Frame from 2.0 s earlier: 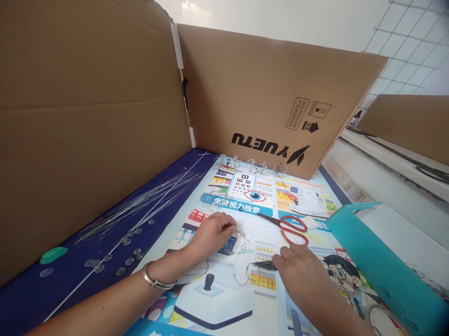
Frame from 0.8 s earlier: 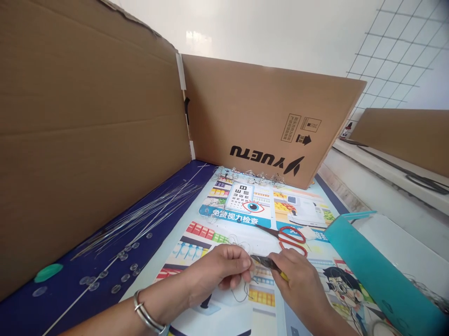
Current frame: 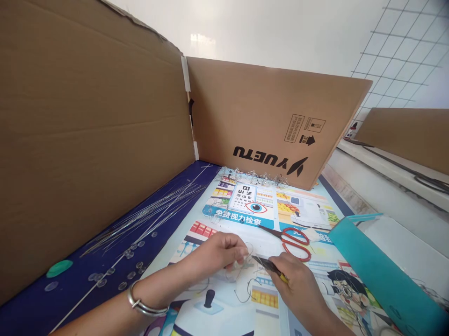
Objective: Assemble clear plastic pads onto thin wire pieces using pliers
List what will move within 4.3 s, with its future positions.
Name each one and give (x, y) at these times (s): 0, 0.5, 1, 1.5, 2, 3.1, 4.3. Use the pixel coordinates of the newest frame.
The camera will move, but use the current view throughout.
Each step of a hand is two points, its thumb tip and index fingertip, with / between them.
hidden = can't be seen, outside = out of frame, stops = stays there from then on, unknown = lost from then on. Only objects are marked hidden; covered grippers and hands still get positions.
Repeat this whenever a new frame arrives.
yellow-handled needle-nose pliers: (272, 267) (266, 250) (261, 250) (262, 252) (263, 253) (264, 252) (257, 254)
bent thin wire piece with clear pads: (244, 265) (241, 257) (238, 257) (240, 260) (242, 258) (243, 257) (235, 263)
left hand: (208, 247)/(205, 258) (192, 232)/(195, 231) (190, 237)/(196, 242) (193, 240)/(195, 246) (197, 242)/(197, 248) (199, 241)/(198, 246) (203, 243)/(199, 248)
right hand: (235, 267)/(229, 267) (229, 252)/(225, 249) (227, 253)/(222, 248) (227, 254)/(223, 253) (227, 253)/(223, 252) (228, 252)/(224, 251) (227, 258)/(219, 252)

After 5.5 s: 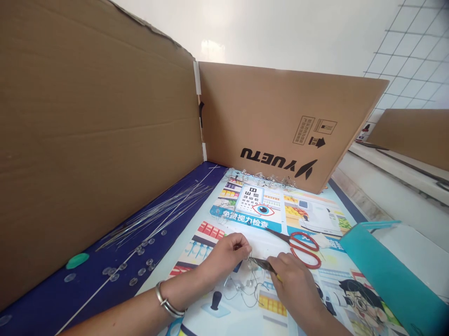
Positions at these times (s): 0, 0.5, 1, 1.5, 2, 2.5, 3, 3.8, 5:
yellow-handled needle-nose pliers: (267, 266) (270, 264) (271, 266) (274, 262) (269, 265) (269, 267) (265, 269) (263, 268) (251, 263)
left hand: (214, 245)/(209, 250) (213, 250)/(209, 255) (213, 253)/(209, 258) (209, 249)/(205, 254) (209, 248)/(205, 253) (209, 247)/(206, 254) (207, 246)/(205, 254) (205, 247)/(202, 253) (202, 245)/(200, 252)
right hand: (237, 267)/(228, 261) (242, 259)/(232, 252) (245, 260)/(235, 251) (248, 256)/(238, 252) (243, 259)/(233, 253) (244, 263)/(234, 256) (242, 267)/(232, 259) (243, 273)/(235, 268) (221, 273)/(224, 269)

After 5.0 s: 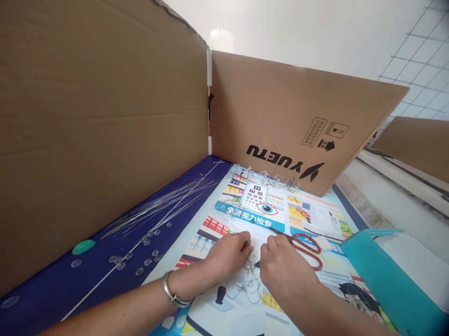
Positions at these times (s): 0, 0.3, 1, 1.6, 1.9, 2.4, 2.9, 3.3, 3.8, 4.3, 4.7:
yellow-handled needle-nose pliers: (258, 265) (261, 265) (268, 252) (265, 249) (268, 236) (265, 253) (264, 255) (265, 256) (264, 258) stops
bent thin wire piece with clear pads: (249, 276) (249, 276) (251, 274) (252, 274) (254, 270) (255, 268) (254, 269) (255, 269) (255, 270) (254, 273) (251, 271)
left hand: (209, 243)/(206, 250) (209, 244)/(207, 249) (209, 246)/(216, 249) (209, 247)/(211, 251) (208, 243)/(210, 248) (212, 239)/(213, 244) (214, 241)/(215, 246) stops
right hand: (228, 272)/(231, 269) (234, 261)/(236, 263) (247, 245)/(244, 253) (242, 240)/(240, 247) (243, 230)/(241, 236) (242, 244)/(239, 249) (241, 245)/(236, 249) (242, 250)/(237, 252) (242, 255)/(236, 256) (241, 257)/(234, 257) (241, 257)/(233, 258)

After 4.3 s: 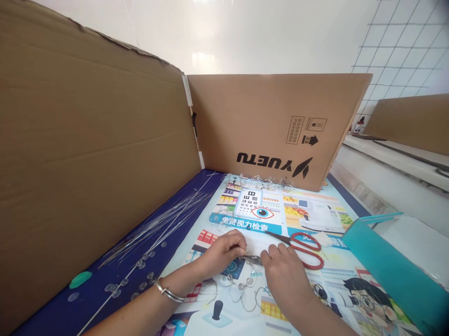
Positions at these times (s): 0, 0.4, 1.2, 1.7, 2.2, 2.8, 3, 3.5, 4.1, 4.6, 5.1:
yellow-handled needle-nose pliers: (257, 260) (256, 260) (258, 257) (256, 258) (256, 262) (244, 276) (230, 296) (232, 282) (237, 281) (244, 280) (245, 280)
bent thin wire piece with clear pads: (246, 274) (243, 273) (244, 270) (242, 270) (241, 272) (231, 272) (227, 270) (228, 268) (234, 265) (241, 263) (241, 267)
left hand: (206, 246)/(204, 252) (205, 247)/(203, 252) (202, 248)/(203, 254) (200, 245)/(203, 252) (202, 250)/(204, 257) (193, 251)/(194, 255) (189, 251)/(193, 256) (189, 253)/(193, 258) (189, 254)/(195, 256) (194, 253)/(199, 254) (192, 251)/(194, 255)
right hand: (234, 260)/(227, 261) (235, 261)/(227, 263) (235, 257)/(229, 257) (234, 257)/(228, 258) (233, 255)/(228, 261) (219, 277)/(212, 270) (204, 289)/(190, 274) (206, 277)/(199, 278) (209, 272)/(205, 272) (215, 266)/(209, 267) (215, 267)/(210, 268)

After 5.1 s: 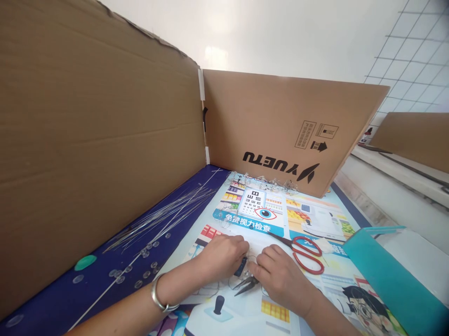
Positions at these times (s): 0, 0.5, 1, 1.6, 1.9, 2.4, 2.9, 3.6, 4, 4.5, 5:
yellow-handled needle-nose pliers: (250, 282) (260, 253) (259, 254) (262, 253) (260, 256) stops
left hand: (198, 249)/(199, 253) (203, 243)/(204, 251) (206, 245)/(209, 253) (206, 256)/(209, 243) (204, 256)/(204, 252) (205, 255)/(205, 249) (206, 244)/(205, 251) stops
right hand: (220, 267)/(214, 267) (235, 251)/(231, 254) (232, 249)/(226, 250) (233, 249)/(229, 250) (232, 251)/(227, 252) (234, 252)/(229, 255) (234, 253)/(227, 253) (230, 252)/(221, 251) (231, 254)/(224, 253) (232, 255)/(225, 258) (229, 258)/(225, 260)

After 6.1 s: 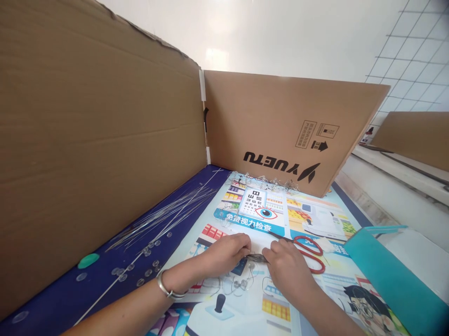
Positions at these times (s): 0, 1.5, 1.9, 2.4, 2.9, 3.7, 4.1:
left hand: (206, 246)/(208, 253) (200, 255)/(208, 257) (207, 247)/(209, 254) (208, 246)/(210, 254) (209, 247)/(209, 253) (208, 245)/(208, 253) (207, 249)/(211, 246)
right hand: (235, 256)/(228, 260) (243, 270)/(233, 272) (242, 267)/(233, 267) (238, 260)/(231, 259) (236, 258)/(229, 257) (235, 258)/(231, 262) (236, 258)/(232, 260)

